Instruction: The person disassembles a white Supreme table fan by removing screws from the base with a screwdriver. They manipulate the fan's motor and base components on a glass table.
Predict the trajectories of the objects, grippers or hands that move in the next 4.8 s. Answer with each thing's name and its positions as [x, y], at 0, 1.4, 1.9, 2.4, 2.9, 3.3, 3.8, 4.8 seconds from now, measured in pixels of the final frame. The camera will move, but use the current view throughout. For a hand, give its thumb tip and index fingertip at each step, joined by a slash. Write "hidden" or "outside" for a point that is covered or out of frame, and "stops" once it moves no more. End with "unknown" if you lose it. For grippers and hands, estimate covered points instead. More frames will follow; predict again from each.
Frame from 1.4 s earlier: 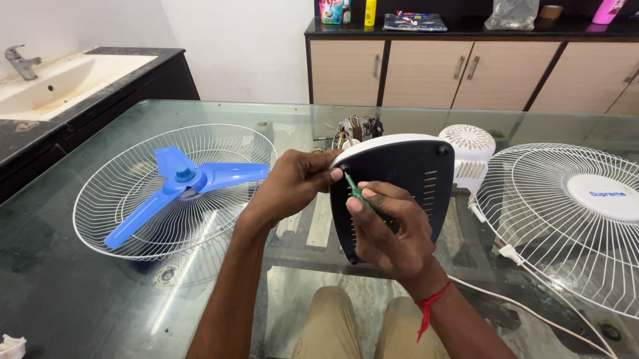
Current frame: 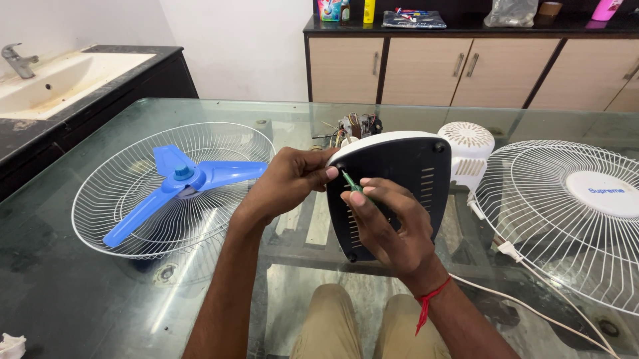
green screwdriver: [355, 188] [360, 203] [365, 200] [355, 202] [363, 195] [362, 198] [356, 199] [357, 205]
right hand: [349, 202]/[350, 194] [362, 214]/[363, 213] [347, 211]/[379, 209] [353, 219]/[358, 195] [353, 201]/[367, 205] [362, 204]/[360, 205] [351, 211]/[364, 214] [359, 222]/[360, 205]

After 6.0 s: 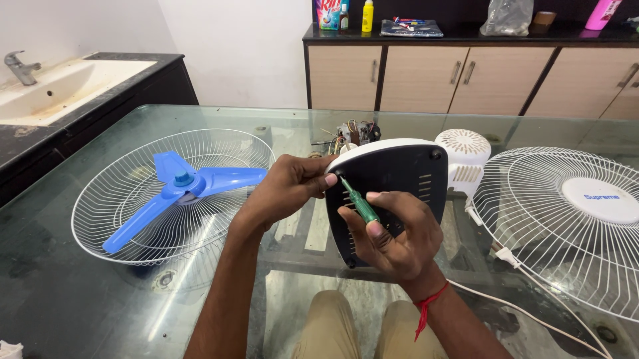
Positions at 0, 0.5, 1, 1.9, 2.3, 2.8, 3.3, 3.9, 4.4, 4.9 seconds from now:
right hand: [343, 214]/[368, 219] [354, 213]/[358, 219] [349, 209]/[365, 219] [366, 215]/[364, 222] [342, 220]/[380, 218] [349, 213]/[373, 220] [359, 208]/[377, 210] [350, 213]/[371, 210] [344, 216]/[368, 220] [351, 207]/[371, 218]

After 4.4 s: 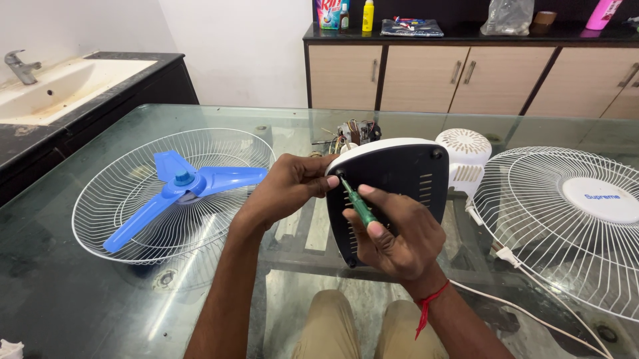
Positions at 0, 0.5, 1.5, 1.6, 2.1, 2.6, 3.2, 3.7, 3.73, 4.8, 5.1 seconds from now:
right hand: [345, 215]/[368, 218] [352, 206]/[371, 216] [348, 210]/[377, 217] [353, 208]/[378, 211] [353, 206]/[382, 220] [357, 205]/[387, 206] [353, 209]/[376, 223] [353, 206]/[388, 215] [352, 207]/[387, 217] [352, 219]/[372, 227] [348, 216]/[372, 225]

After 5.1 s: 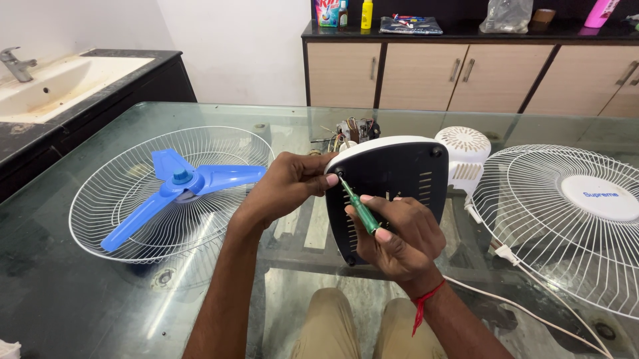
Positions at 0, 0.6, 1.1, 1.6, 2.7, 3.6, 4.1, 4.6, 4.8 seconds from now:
left hand: [338, 181]/[345, 159] [338, 181]/[345, 159] [337, 183]/[345, 159] [338, 181]/[345, 160] [338, 182]/[345, 159] [313, 161]/[314, 154] [323, 176]/[314, 162] [340, 202]/[330, 144] [331, 196]/[315, 169]
right hand: [349, 214]/[373, 223] [354, 211]/[383, 222] [355, 207]/[393, 219] [350, 208]/[380, 223] [351, 207]/[373, 220] [352, 210]/[369, 224] [355, 207]/[370, 221] [344, 213]/[357, 223] [346, 210]/[361, 222]

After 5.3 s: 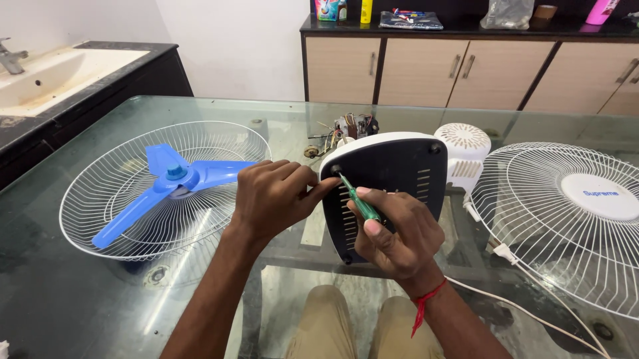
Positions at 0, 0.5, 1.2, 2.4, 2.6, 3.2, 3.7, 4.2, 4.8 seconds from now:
left hand: [335, 181]/[306, 191] [335, 179]/[306, 184] [334, 181]/[320, 164] [335, 180]/[331, 167] stops
right hand: [350, 204]/[365, 213] [349, 209]/[369, 219] [345, 205]/[362, 216] [345, 207]/[354, 210] [356, 206]/[360, 206] [357, 204]/[349, 209] [354, 205]/[349, 210] [344, 208]/[342, 212] [351, 215]/[344, 216]

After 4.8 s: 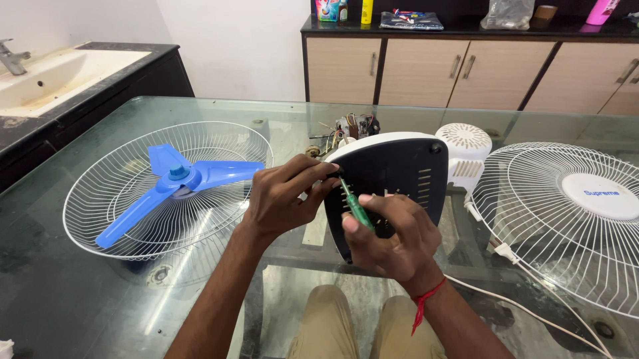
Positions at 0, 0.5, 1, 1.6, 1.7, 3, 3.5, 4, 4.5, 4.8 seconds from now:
green screwdriver: [356, 208] [355, 203] [357, 207] [357, 208] [357, 209] [367, 220] [402, 198] [417, 171] [414, 175] [408, 181]
black rubber foot with screw: [338, 173] [340, 173] [341, 173] [340, 173] [341, 173] [349, 162] [342, 161] [359, 180] [357, 189] [357, 201]
left hand: [337, 180]/[334, 170] [337, 179]/[334, 170] [337, 179]/[336, 168] [337, 179]/[336, 169] [337, 179]/[336, 169] [346, 170]/[342, 151] [341, 168]/[336, 151] [356, 187]/[345, 143] [352, 195]/[351, 167] [353, 213]/[358, 183]
right hand: [353, 215]/[346, 217] [369, 215]/[358, 214] [361, 215]/[352, 215] [364, 214]/[354, 211] [358, 217]/[351, 215] [346, 252]/[352, 245] [403, 199]/[418, 185] [372, 173]/[370, 171] [369, 188]/[370, 187] [366, 197]/[367, 195]

